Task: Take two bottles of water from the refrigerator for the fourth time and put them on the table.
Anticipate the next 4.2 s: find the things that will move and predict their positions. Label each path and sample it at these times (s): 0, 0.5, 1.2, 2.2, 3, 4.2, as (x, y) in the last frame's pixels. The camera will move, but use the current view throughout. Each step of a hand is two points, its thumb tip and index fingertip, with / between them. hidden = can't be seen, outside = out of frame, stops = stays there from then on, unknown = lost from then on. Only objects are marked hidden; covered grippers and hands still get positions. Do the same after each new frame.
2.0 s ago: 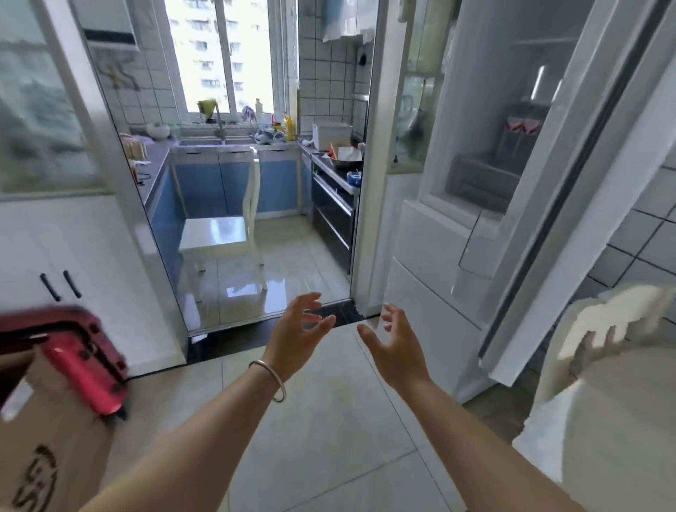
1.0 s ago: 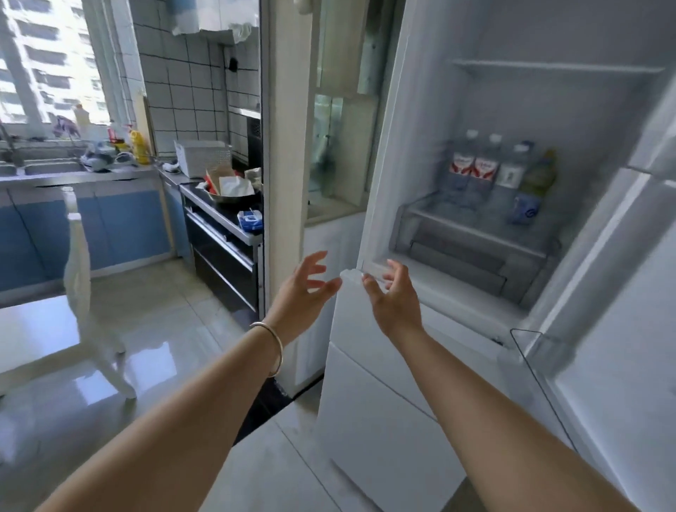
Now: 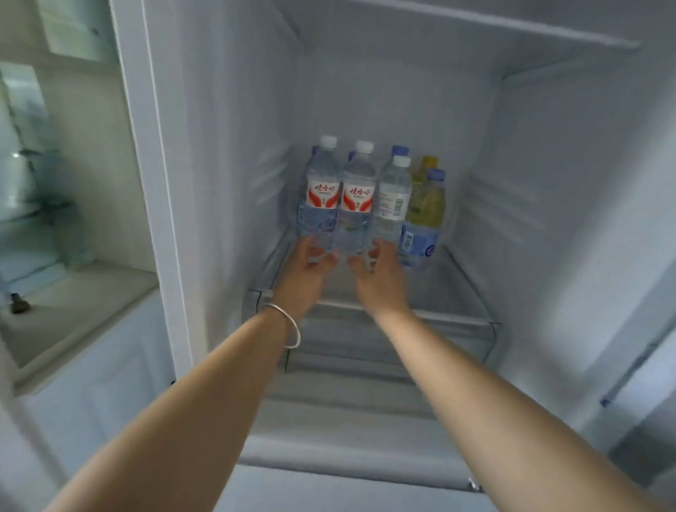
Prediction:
white-capped water bottle with red label: (321, 197) (321, 185) (321, 199) (422, 393) hidden hidden
white-capped water bottle with red label: (357, 201) (357, 188) (360, 207) (524, 454) hidden hidden
left hand: (335, 254)/(329, 235) (345, 167)/(318, 163) (330, 179)/(320, 177) (456, 320)/(454, 335) unknown
right hand: (349, 249)/(366, 238) (350, 166)/(378, 146) (343, 193)/(363, 178) (529, 370)/(544, 375) unknown

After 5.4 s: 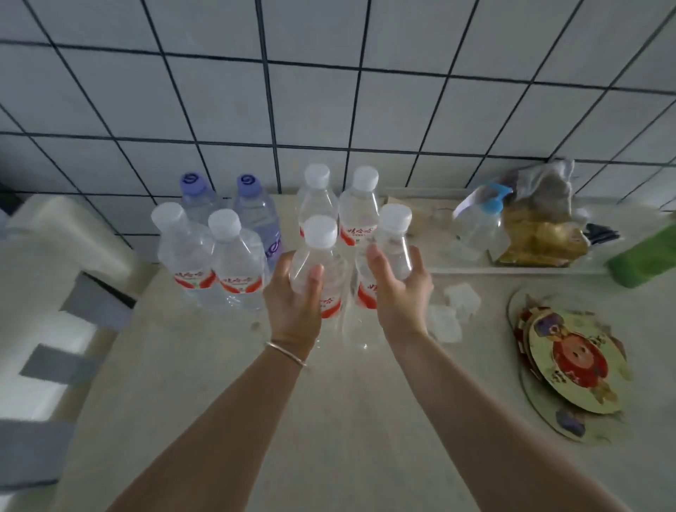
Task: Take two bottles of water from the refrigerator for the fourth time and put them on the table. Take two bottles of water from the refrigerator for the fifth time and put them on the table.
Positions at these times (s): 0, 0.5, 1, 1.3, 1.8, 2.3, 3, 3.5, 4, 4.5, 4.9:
white-capped water bottle with red label: (320, 277) (318, 255) (317, 266) stops
white-capped water bottle with red label: (382, 269) (366, 254) (364, 269) stops
left hand: (318, 257)/(313, 249) (313, 237)/(306, 227) (330, 271)/(296, 251) (323, 376)/(279, 343) unknown
right hand: (364, 245)/(377, 243) (352, 240)/(367, 233) (344, 280)/(387, 251) (392, 386)/(421, 337) unknown

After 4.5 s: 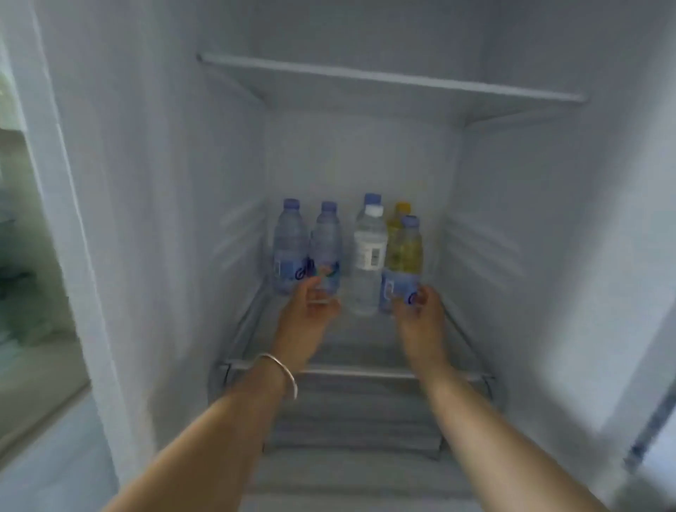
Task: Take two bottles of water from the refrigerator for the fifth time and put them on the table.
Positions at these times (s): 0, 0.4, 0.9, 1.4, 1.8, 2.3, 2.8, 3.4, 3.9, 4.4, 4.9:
white-capped water bottle with white label: (368, 260) (369, 248) (367, 247) (347, 292) hidden hidden hidden hidden outside outside outside
blue-capped water bottle with blue label: (402, 266) (403, 263) (401, 261) (416, 317) hidden hidden hidden hidden outside outside outside
left hand: (347, 302)/(331, 285) (385, 260)/(367, 243) (388, 247)/(366, 238) (389, 297)/(362, 268) unknown
right hand: (390, 291)/(398, 298) (385, 262)/(409, 243) (382, 259)/(406, 244) (376, 304)/(424, 282) unknown

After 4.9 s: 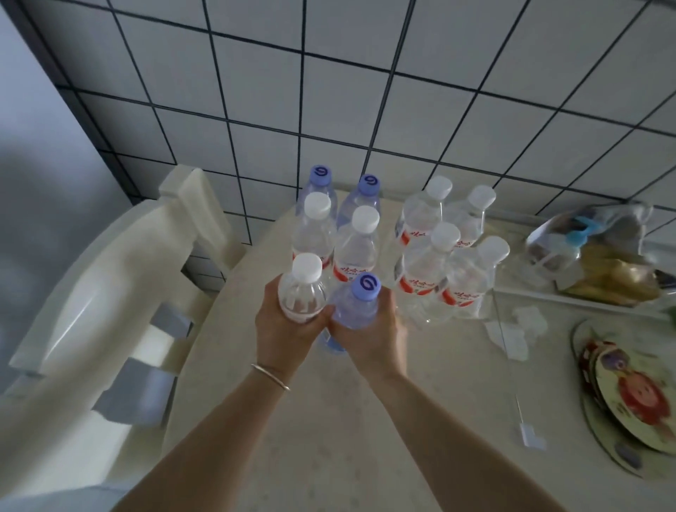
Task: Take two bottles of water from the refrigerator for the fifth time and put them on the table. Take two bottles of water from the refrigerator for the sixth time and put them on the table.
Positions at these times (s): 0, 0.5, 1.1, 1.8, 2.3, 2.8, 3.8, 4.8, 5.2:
left hand: (330, 309)/(291, 280) (331, 313)/(289, 284) (302, 386)/(237, 343) unknown
right hand: (326, 316)/(359, 289) (319, 319)/(357, 287) (357, 399)/(405, 340) unknown

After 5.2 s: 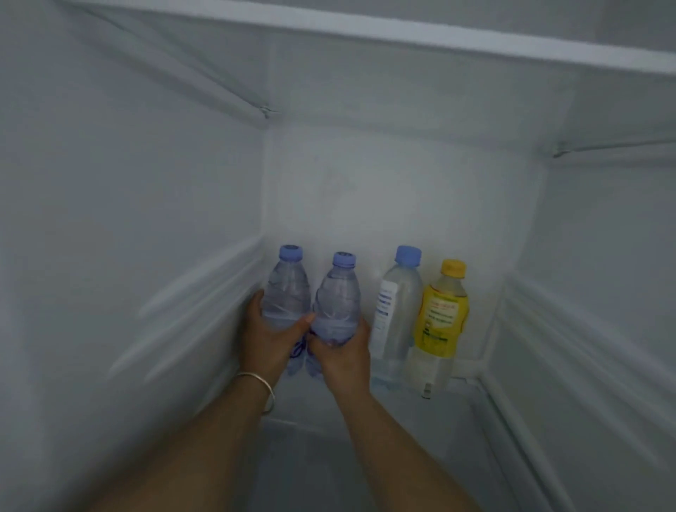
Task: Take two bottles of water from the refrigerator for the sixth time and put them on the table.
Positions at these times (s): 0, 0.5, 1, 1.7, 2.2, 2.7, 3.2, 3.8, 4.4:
blue-capped water bottle with purple lettering: (285, 306) (281, 336) outside hidden hidden hidden hidden outside outside
blue-capped water bottle with colorful label: (336, 312) (337, 346) hidden hidden hidden hidden hidden hidden outside
left hand: (317, 312)/(290, 310) (306, 336)/(278, 331) unknown
right hand: (309, 335)/(330, 324) (309, 384)/(333, 350) unknown

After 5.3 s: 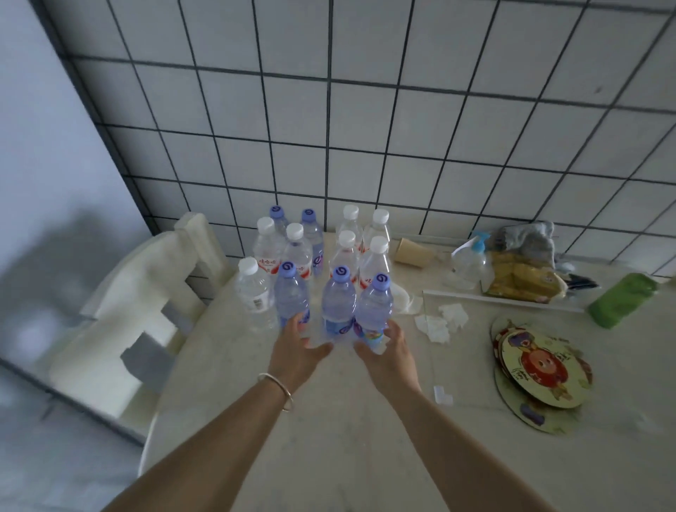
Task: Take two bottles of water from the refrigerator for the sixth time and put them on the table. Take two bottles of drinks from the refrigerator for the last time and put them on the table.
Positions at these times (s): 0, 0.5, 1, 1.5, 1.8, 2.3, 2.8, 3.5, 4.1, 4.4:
left hand: (331, 347)/(305, 315) outside unknown
right hand: (356, 346)/(380, 324) outside unknown

